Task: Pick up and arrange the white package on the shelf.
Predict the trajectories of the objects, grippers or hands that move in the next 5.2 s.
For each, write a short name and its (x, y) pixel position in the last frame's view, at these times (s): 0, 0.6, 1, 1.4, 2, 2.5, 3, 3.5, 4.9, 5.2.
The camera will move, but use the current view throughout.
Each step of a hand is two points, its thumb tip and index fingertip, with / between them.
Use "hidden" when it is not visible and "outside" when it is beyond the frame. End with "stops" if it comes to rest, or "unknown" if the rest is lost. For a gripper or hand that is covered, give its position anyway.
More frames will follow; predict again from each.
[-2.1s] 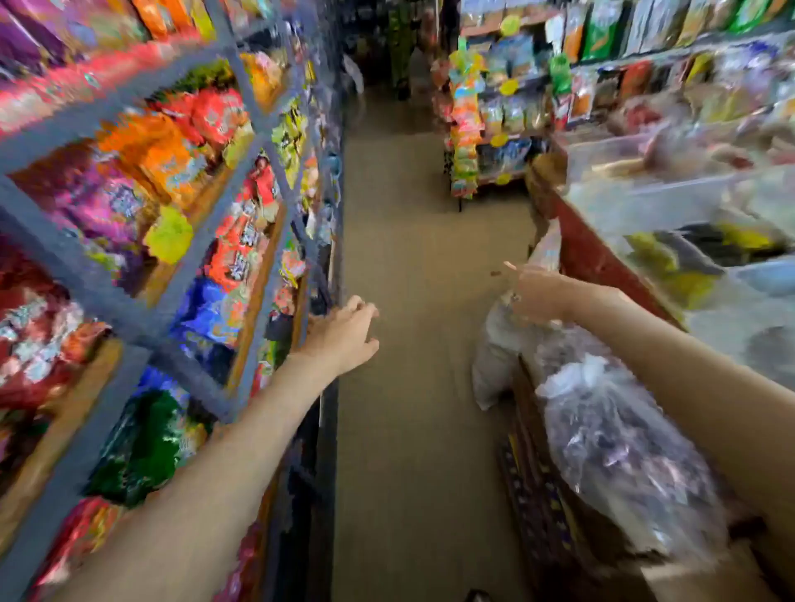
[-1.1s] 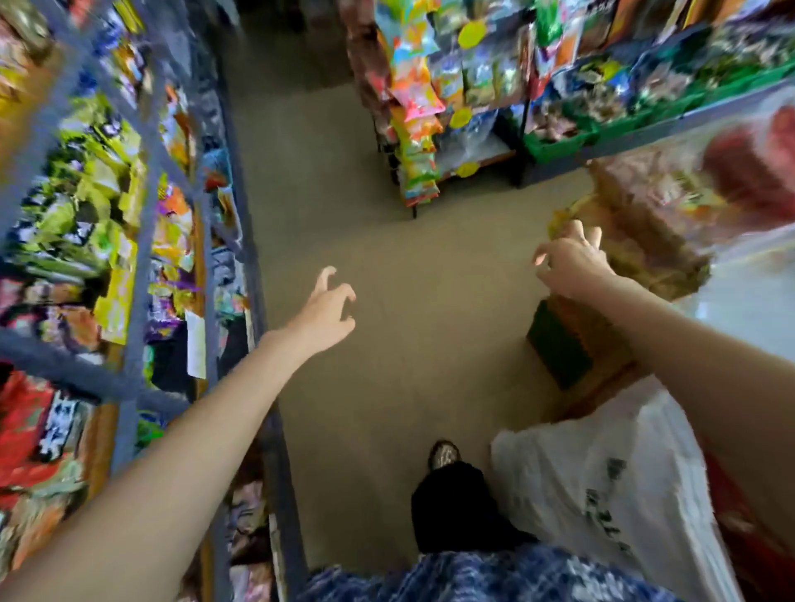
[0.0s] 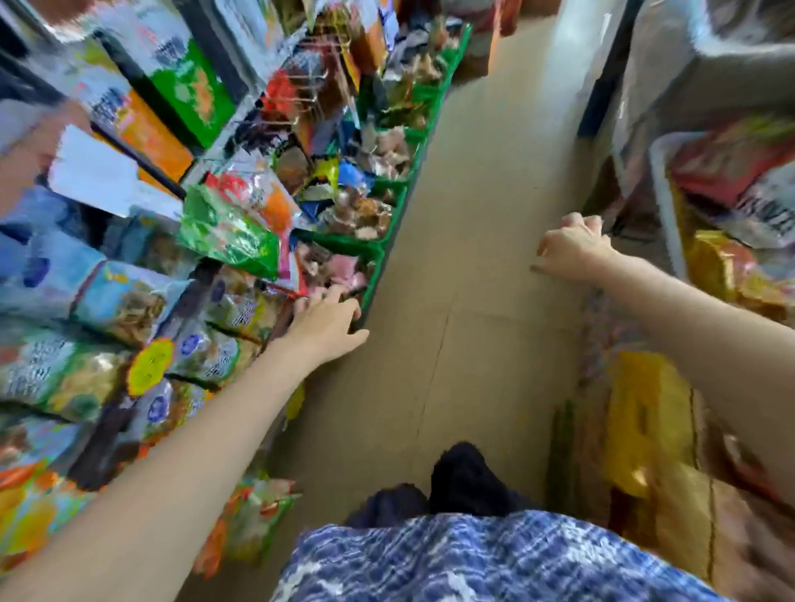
white and green snack bags: hidden hidden hidden (414, 40) (414, 40) (414, 40) (414, 40) (421, 29) (419, 25) (410, 32)
left hand: (367, 328)/(355, 315) (371, 124)/(366, 132) (416, 48)/(414, 56) outside outside outside (421, 36)/(417, 36) (436, 23)/(423, 28) (423, 23)/(418, 21) (411, 32)/(406, 27)
right hand: (527, 264)/(537, 252) (472, 91)/(482, 95) (524, 11)/(529, 17) outside outside outside (426, 23)/(414, 16) (418, 7)/(414, 11) (412, 5)/(408, 10) (422, 36)/(409, 35)

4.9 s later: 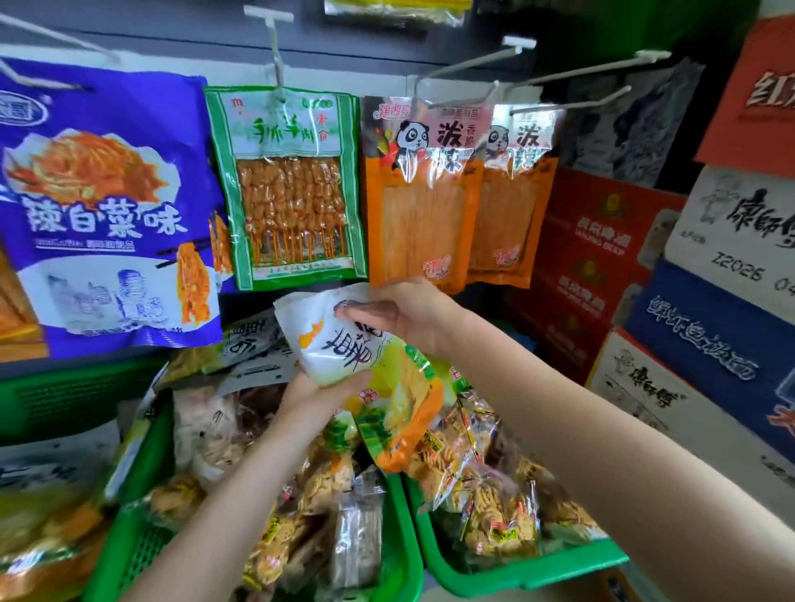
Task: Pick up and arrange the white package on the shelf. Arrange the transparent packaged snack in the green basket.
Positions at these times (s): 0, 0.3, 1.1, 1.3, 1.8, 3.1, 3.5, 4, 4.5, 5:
white and green snack bags: (360, 366) (288, 360) (302, 390) (262, 425) (68, 471) outside outside outside stops
left hand: (370, 375)/(358, 355) (287, 363)/(272, 335) (289, 373)/(269, 338) (224, 396)/(232, 387) outside/(11, 418) outside outside outside outside/(1, 479) (139, 491)/(167, 465)
right hand: (365, 299)/(356, 301) (433, 394)/(401, 359) (306, 362)/(287, 333) (249, 362)/(307, 265) (72, 406)/(72, 385) outside outside outside (94, 484)/(115, 453) (209, 524)/(202, 452)

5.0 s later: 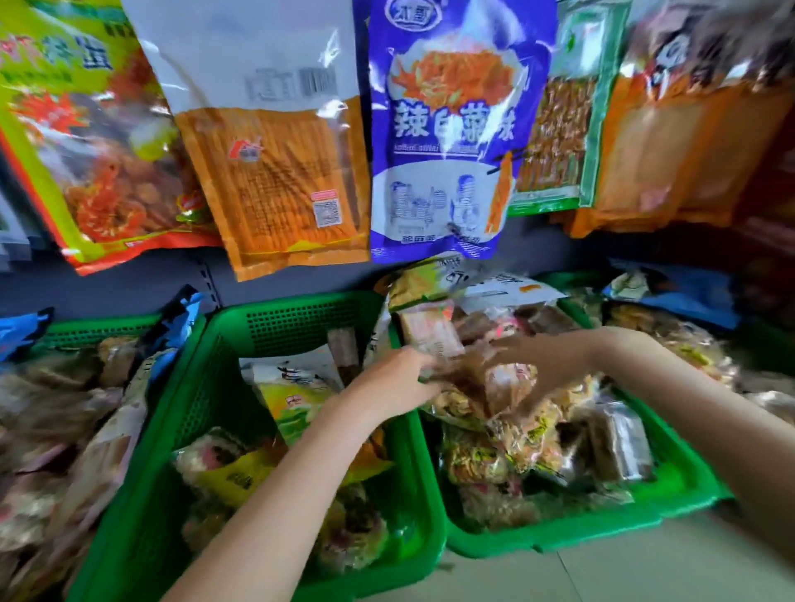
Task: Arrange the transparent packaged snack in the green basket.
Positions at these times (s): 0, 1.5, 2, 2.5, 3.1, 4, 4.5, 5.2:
clear cracker packet with yellow label: hidden (503, 376) (503, 334) (32, 458) outside outside outside hidden
clear packet of round crackers: hidden (550, 372) (550, 310) (232, 378) outside outside outside outside
left hand: (445, 383)/(449, 367) (474, 402)/(508, 361) (484, 337)/(486, 321) (123, 408)/(101, 413) outside outside (232, 397)/(244, 368) (582, 427)/(563, 370)
right hand: (512, 413)/(469, 360) (541, 390)/(510, 335) (534, 346)/(535, 308) (212, 407)/(226, 378) outside outside (356, 369)/(341, 334) (622, 383)/(600, 348)

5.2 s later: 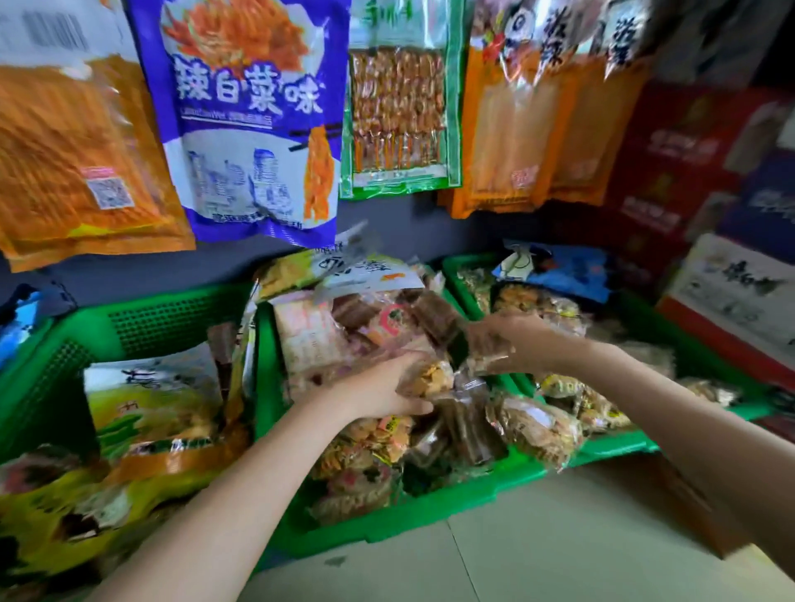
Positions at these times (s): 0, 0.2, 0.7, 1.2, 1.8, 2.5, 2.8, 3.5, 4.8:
clear cracker packet with white label: (537, 428) (537, 428) (543, 433) (405, 344) (423, 353) (372, 345) (383, 354) hidden (361, 382)
clear packet of brown bars: (478, 348) (497, 340) (497, 340) (497, 340) (497, 340) (519, 341) (516, 361) (186, 358) (203, 477)
left hand: (437, 409)/(431, 352) (484, 410)/(475, 342) (542, 453)/(533, 402) (427, 349)/(396, 321) (433, 355)/(436, 328) (381, 343)/(374, 308) (380, 360)/(381, 318) (59, 478)/(119, 420) (56, 470)/(86, 454)
right hand: (480, 362)/(466, 328) (526, 343)/(527, 291) (564, 414)/(538, 321) (556, 341)/(556, 312) (429, 320)/(437, 281) (509, 344)/(508, 342) (512, 371)/(507, 354) (142, 377)/(164, 351) (168, 401)/(132, 356)

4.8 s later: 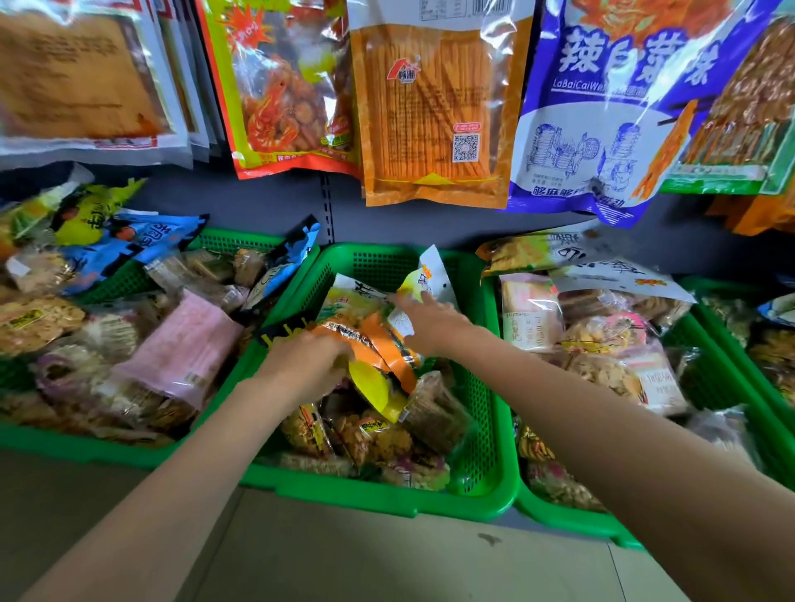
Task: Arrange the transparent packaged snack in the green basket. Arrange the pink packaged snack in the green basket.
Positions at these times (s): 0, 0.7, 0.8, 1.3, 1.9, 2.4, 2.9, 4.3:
clear cracker packet with white label: (602, 375) (602, 375) (602, 375) (602, 375) (602, 375) (612, 363) (622, 350) (153, 329)
clear cracker packet with yellow label: (534, 441) (534, 441) (534, 441) (534, 441) (534, 441) (534, 441) (572, 439) (101, 353)
clear packet of brown bars: (435, 412) (457, 420) (454, 416) (442, 396) stops
pink-trimmed clear grain snack packet: (416, 472) (416, 472) (416, 472) (415, 470) (577, 351) outside outside hidden
pink-trimmed clear grain snack packet: (313, 463) (313, 463) (313, 463) (309, 454) (471, 324) (659, 401) hidden hidden
left hand: (342, 363)/(354, 358) (343, 413)/(369, 367) (335, 411)/(361, 364) (319, 454)/(332, 455) (468, 285)/(465, 300) (630, 384)/(643, 372) (607, 458)/(540, 400) (105, 371)/(62, 330)
right hand: (408, 338)/(387, 292) (440, 444)/(401, 393) (411, 440)/(388, 395) (408, 459)/(384, 457) (545, 301)/(566, 297) (716, 327)/(702, 305) (649, 384)/(626, 345) (148, 408)/(131, 339)

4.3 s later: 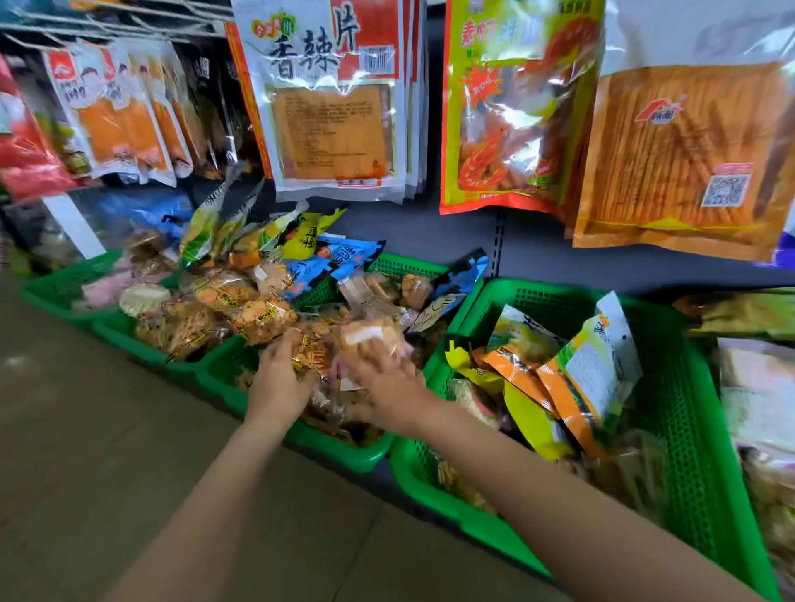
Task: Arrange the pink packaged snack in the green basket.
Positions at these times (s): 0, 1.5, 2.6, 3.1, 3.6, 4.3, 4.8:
clear cracker packet with yellow label: (311, 351) (321, 367) hidden hidden hidden hidden hidden
pink snack packet: hidden (494, 272) outside hidden hidden hidden hidden
left hand: (315, 367)/(291, 328) (481, 268)/(502, 272) outside outside outside outside outside
right hand: (346, 408)/(339, 344) (578, 356)/(561, 331) unknown

